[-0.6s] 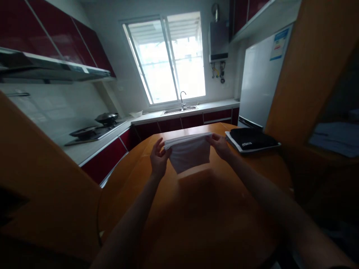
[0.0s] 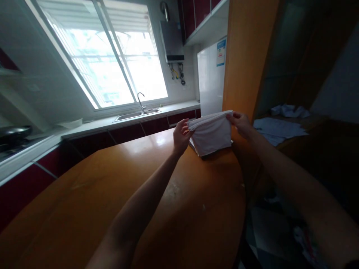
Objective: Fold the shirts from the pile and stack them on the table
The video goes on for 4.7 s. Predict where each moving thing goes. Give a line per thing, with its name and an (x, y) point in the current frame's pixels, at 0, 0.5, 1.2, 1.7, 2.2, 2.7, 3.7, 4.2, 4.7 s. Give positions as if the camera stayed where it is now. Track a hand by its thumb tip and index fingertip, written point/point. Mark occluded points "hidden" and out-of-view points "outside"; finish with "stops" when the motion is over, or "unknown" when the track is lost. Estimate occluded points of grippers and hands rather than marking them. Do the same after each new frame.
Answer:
small white shirt: (211, 134) (217, 128) (212, 134) (210, 136) stops
left hand: (195, 130)/(188, 122) (202, 124)/(197, 119) (198, 128)/(194, 128) (197, 131)/(194, 126) (201, 130)/(200, 126) (162, 153)/(162, 150) (150, 195)/(150, 185) stops
right hand: (226, 117)/(226, 118) (224, 112)/(226, 114) (211, 124)/(214, 124) (211, 127)/(213, 125) (204, 131)/(206, 127) (179, 146)/(180, 142) (151, 193)/(152, 182) stops

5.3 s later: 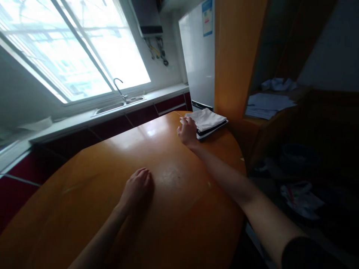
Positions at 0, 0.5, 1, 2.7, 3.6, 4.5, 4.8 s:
small white shirt: (206, 119) (206, 119) (197, 121) hidden (99, 173) stops
black shirt with white lettering: (205, 132) (205, 132) (205, 132) (205, 123) (158, 190) (31, 132) (28, 162)
left hand: (151, 176)/(152, 173) (163, 165)/(164, 166) (158, 164)/(154, 155) unknown
right hand: (181, 128)/(181, 119) (195, 121)/(198, 120) (181, 127)/(181, 129) (191, 134)/(188, 132) (155, 184)/(157, 187) (175, 156)/(173, 156) (175, 157)/(173, 158)

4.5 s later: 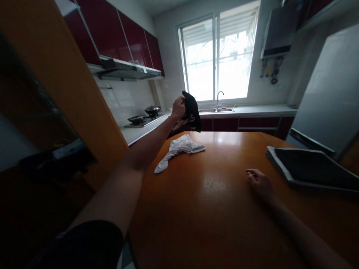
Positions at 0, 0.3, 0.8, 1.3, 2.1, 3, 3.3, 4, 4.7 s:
black shirt with white lettering: (190, 114) (182, 126) (178, 147) (176, 146) (176, 146) (176, 146) hidden hidden hidden
black shirt: (315, 167) (315, 167) (315, 167) (314, 164) (230, 184) (180, 140) (178, 146) stops
large white shirt: (280, 164) (280, 164) (280, 164) (280, 164) (280, 164) (280, 164) (314, 166) (263, 185) (248, 188)
left hand: (186, 102)/(188, 100) (178, 130)/(177, 131) (178, 155)/(178, 152) (170, 147)/(171, 144) (219, 189)/(226, 179) (178, 145)/(181, 144) (172, 159)/(174, 155) (184, 161)/(187, 157) (220, 151)/(218, 155)
right hand: (248, 173)/(245, 172) (247, 175)/(244, 173) (248, 174)/(244, 172) (303, 172)/(305, 172) (234, 179)/(231, 181) (268, 164)/(265, 161) (298, 172)/(298, 169) (225, 194)/(222, 194) (274, 163)/(272, 165)

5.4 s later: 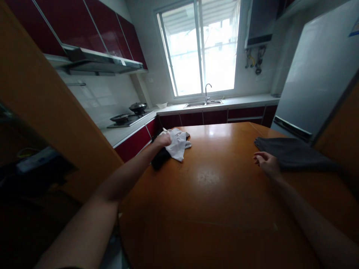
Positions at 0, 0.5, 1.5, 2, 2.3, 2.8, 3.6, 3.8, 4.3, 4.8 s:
large white shirt: (189, 168) (159, 161) stops
dark gray printed T-shirt: (293, 153) (289, 151) (208, 185) (166, 102) (169, 132) (167, 140) stops
right hand: (257, 156)/(255, 155) (276, 156)/(277, 153) (251, 151)/(239, 157) (259, 151)/(247, 157) (245, 156)/(242, 161) (223, 164)/(223, 158) (220, 166)/(223, 159) unknown

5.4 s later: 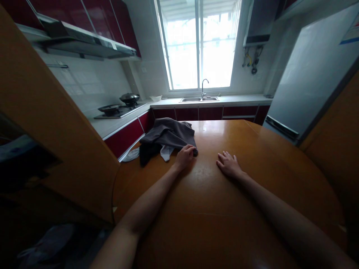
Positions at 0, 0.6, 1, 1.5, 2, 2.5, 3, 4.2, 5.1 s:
dark gray printed T-shirt: (171, 134) (167, 136) (183, 129) (217, 133) (218, 131) (222, 134) (223, 135) (227, 155) (224, 155)
left hand: (192, 152)/(197, 149) (172, 149)/(163, 138) (169, 149)/(157, 138) (172, 148)/(163, 138) (181, 140)/(181, 136) (185, 134)/(185, 130) (201, 134)/(202, 132) (182, 157)/(183, 156) (160, 143)/(156, 138)
right hand: (218, 161)/(219, 154) (184, 159)/(186, 155) (215, 124)/(220, 120) (232, 135)/(234, 134) (224, 145)/(220, 144) (251, 140)/(246, 139) (247, 134)/(247, 133) (275, 172)/(273, 171) (316, 158)/(313, 153)

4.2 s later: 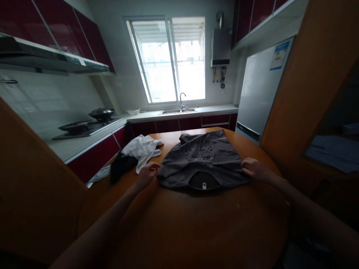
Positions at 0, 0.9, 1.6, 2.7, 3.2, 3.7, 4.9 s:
dark gray printed T-shirt: (202, 161) (200, 161) (204, 169) (203, 179) (203, 180) (204, 181) (201, 171)
left hand: (161, 169)/(162, 169) (137, 159)/(133, 154) (186, 193)/(190, 181) (183, 137)/(182, 137) (180, 130)/(180, 128) (179, 139)/(178, 133) (156, 193)/(161, 183)
right hand: (242, 169)/(241, 169) (269, 152)/(267, 150) (224, 189)/(222, 176) (224, 131)/(225, 132) (224, 128)/(224, 126) (218, 133)/(220, 130) (245, 215)/(235, 200)

